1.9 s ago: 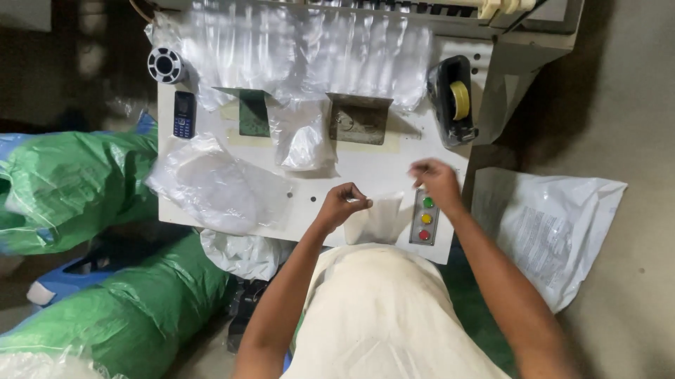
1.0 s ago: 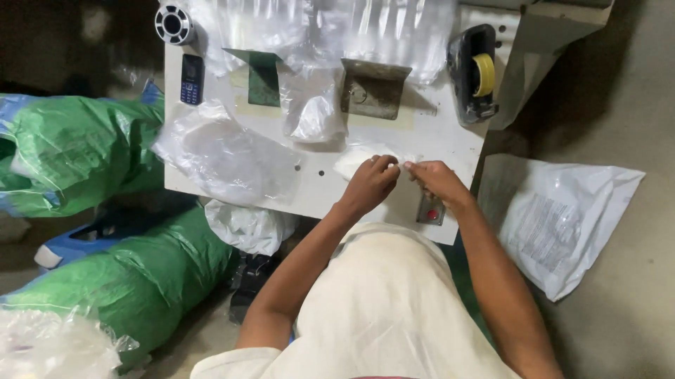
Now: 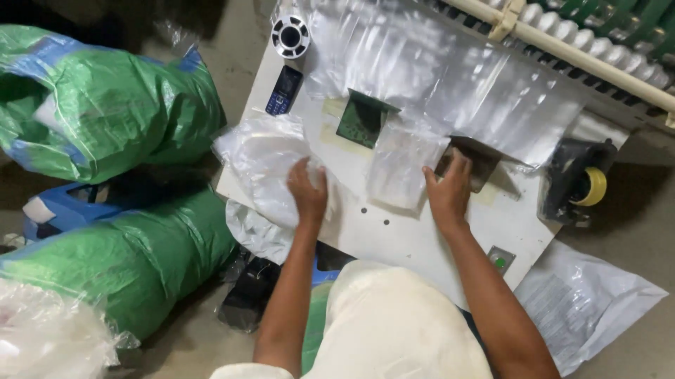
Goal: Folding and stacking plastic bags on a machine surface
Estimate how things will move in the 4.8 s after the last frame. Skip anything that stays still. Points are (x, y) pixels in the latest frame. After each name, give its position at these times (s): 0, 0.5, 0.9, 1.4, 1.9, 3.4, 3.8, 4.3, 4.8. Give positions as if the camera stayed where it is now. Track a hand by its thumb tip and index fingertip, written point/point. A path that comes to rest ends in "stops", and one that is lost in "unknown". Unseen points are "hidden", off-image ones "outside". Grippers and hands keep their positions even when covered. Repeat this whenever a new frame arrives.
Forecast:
single clear plastic bag: hidden hidden (427, 142) (444, 237) (431, 249) hidden hidden hidden hidden
single clear plastic bag: hidden hidden hidden hidden hidden (485, 252) (434, 252) (431, 247) (431, 247)
bundle of clear plastic bags: hidden hidden hidden hidden hidden hidden hidden (530, 132) (508, 115)
left hand: (322, 170)/(308, 158) (370, 143)/(356, 135) (393, 151)/(409, 158) (408, 212)/(405, 211) (376, 251)/(361, 249) (441, 226)/(438, 228) (372, 257)/(358, 255) (370, 238)/(362, 236) (341, 59)/(334, 84)
right hand: (426, 169)/(455, 151) (441, 51)/(417, 66) (449, 117)/(454, 123) (477, 256)/(482, 256) (594, 129)/(557, 117) (502, 280)/(507, 277) (469, 262)/(471, 255) (515, 243)/(535, 234) (525, 133)/(524, 143)

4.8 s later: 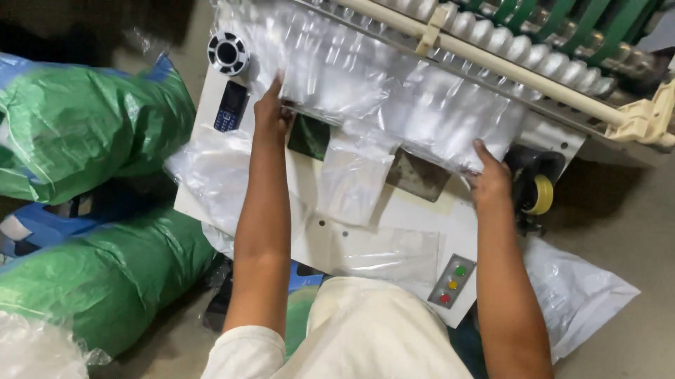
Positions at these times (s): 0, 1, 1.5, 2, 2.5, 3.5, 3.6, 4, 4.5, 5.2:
bundle of clear plastic bags: (456, 121) (607, 282) (534, 320) outside (440, 358) (390, 276) (380, 284) (426, 288) (407, 295) (396, 274)
bundle of clear plastic bags: (332, 76) (378, 264) (388, 256) (418, 267) (438, 237) stops
small clear plastic wrapper bag: hidden hidden hidden hidden hidden hidden hidden hidden (245, 199) (355, 265)
left hand: (280, 71)/(282, 94) (346, 256)/(344, 246) (367, 256)/(359, 258) (413, 254)/(413, 241) (420, 346)/(412, 314) (389, 262)/(384, 258) (379, 273)/(379, 269) outside (270, 220)/(272, 224) (339, 230)/(346, 238)
right hand: (475, 139)/(478, 148) (589, 286)/(605, 270) (550, 324)/(576, 285) outside/(664, 361) outside (385, 293)/(394, 271) (412, 294)/(417, 261) (415, 291)/(430, 262) (395, 292)/(414, 270) (392, 280)/(404, 272)

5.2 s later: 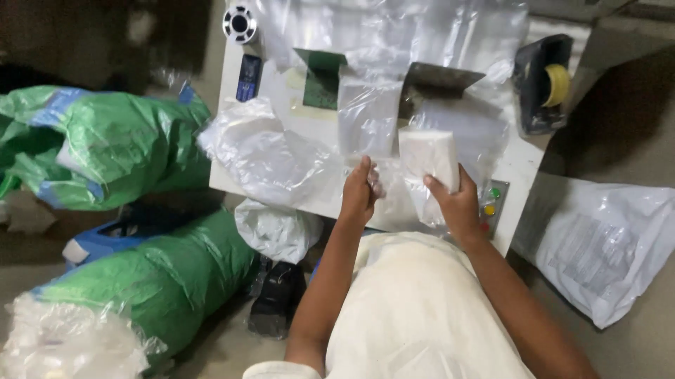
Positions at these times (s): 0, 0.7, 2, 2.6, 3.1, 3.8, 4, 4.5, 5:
bundle of clear plastic bags: (429, 172) (429, 182) (371, 116) stops
bundle of clear plastic bags: (466, 135) (466, 135) (457, 209) (455, 222) (456, 190) (426, 197) (434, 204) (432, 202) (455, 187)
small clear plastic wrapper bag: (388, 189) (433, 181) hidden hidden hidden hidden hidden hidden hidden
left hand: (366, 156)/(375, 166) (473, 194)/(469, 189) (451, 221)/(446, 201) (441, 227)/(423, 209) (454, 179)/(437, 174) (418, 202)/(413, 182) (424, 212)/(418, 185) (421, 209)/(417, 180) (342, 165)/(328, 162)
right hand: (426, 179)/(437, 172) (454, 204)/(449, 196) (483, 220)/(472, 205) (507, 191)/(447, 196) (452, 205)/(456, 187) (430, 206)/(433, 190) (452, 200)/(467, 180) (423, 201)/(453, 195) (459, 194)/(482, 176)

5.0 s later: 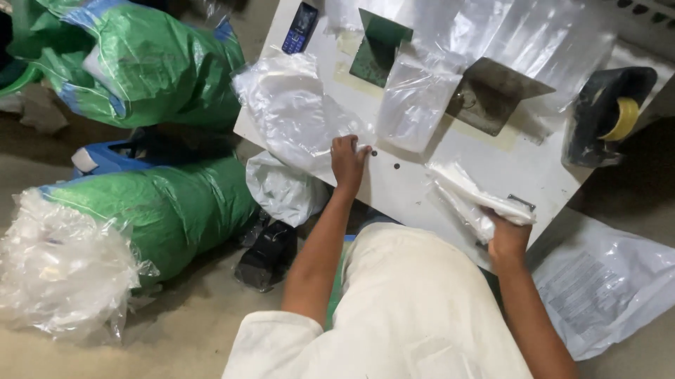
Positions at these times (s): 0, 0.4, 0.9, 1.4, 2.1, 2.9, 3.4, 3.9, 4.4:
bundle of clear plastic bags: (477, 199) (468, 200) (488, 201) (480, 213) (450, 205) (431, 194) (418, 206) (439, 191) (459, 174)
small clear plastic wrapper bag: (322, 121) (329, 120) (455, 206) (481, 210) hidden hidden hidden hidden hidden
single clear plastic bag: hidden hidden hidden hidden (546, 90) (517, 170) stops
left hand: (369, 147)/(356, 140) (357, 139)/(354, 146) (445, 182)/(445, 185) (517, 227)/(520, 222) (441, 209)/(437, 186) (424, 194)/(429, 176) (413, 186)/(416, 177) (435, 171)/(427, 176) (446, 176)/(446, 151)
right hand: (479, 207)/(507, 195) (474, 210)/(488, 199) (497, 207)/(511, 200) (498, 228)/(497, 224) (522, 113)/(525, 112) (410, 231)/(409, 212) (428, 206)/(438, 178) (447, 207)/(464, 174) (431, 206)/(446, 185)

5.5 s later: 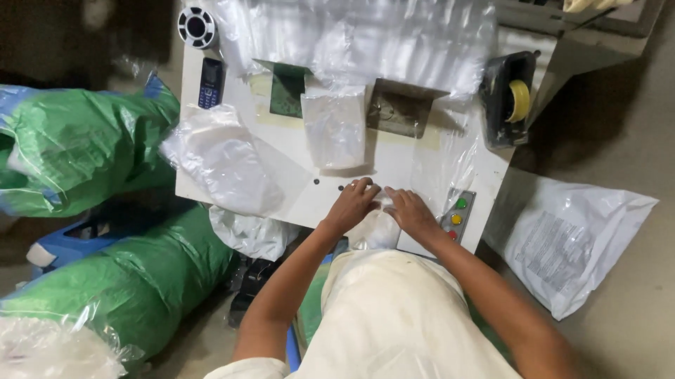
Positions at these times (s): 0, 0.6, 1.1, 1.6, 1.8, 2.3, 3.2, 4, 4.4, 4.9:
bundle of clear plastic bags: (376, 219) (377, 223) (386, 206) (413, 204) (399, 210) (332, 109) (343, 94) (336, 114) stops
bundle of clear plastic bags: hidden hidden hidden hidden (430, 44) (430, 44) (430, 44) (425, 58) (554, 83) (535, 181)
bundle of clear plastic bags: hidden hidden hidden hidden (288, 26) (288, 26) (288, 26) (271, 37) (327, 109) (405, 171)
left hand: (380, 205)/(377, 192) (377, 207)/(368, 203) (392, 209)/(393, 211) (411, 209)/(407, 209) (388, 180)/(383, 173) (304, 111)/(299, 115) (336, 102)/(313, 89) (230, 20)/(231, 38) (317, 148)/(312, 143) (405, 150)/(379, 136)
right hand: (383, 210)/(386, 194) (456, 162)/(461, 156) (525, 151)/(524, 164) (420, 207)/(427, 216) (402, 202)/(405, 201) (334, 130)/(367, 113) (345, 109)/(376, 104) (451, 67)/(484, 81) (548, 119)/(594, 106) (515, 215)/(554, 179)

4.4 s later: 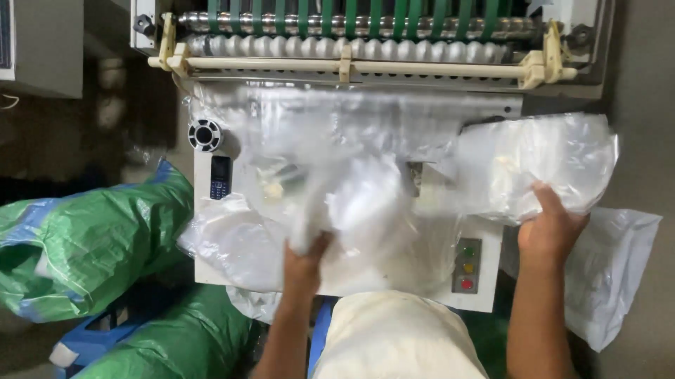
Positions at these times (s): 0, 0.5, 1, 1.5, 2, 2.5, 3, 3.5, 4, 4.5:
bundle of clear plastic bags: (533, 166) (536, 257) (465, 336) (479, 271) (459, 323) (405, 292) (395, 282) (401, 292) (441, 283) (450, 299)
bundle of clear plastic bags: (332, 195) (412, 230) (410, 211) stops
small clear plastic wrapper bag: hidden hidden hidden hidden hidden (243, 256) (254, 254) (268, 259) (403, 286) (432, 283)
left hand: (329, 235)/(323, 228) (410, 215)/(383, 202) (439, 308)/(435, 319) (450, 278)/(413, 260) (455, 321)/(428, 290) (314, 258)/(298, 262) (303, 260)/(301, 264) (302, 260)/(305, 258) (380, 263)/(385, 267) (423, 270)/(422, 267)
right hand: (536, 186)/(576, 168) (527, 277)/(556, 239) (467, 315)/(447, 308) (471, 267)/(476, 246) (442, 294)/(444, 282) (413, 285)/(418, 265) (402, 273)/(415, 261) (397, 283)/(406, 276) (431, 270)/(439, 261) (446, 274)/(437, 259)

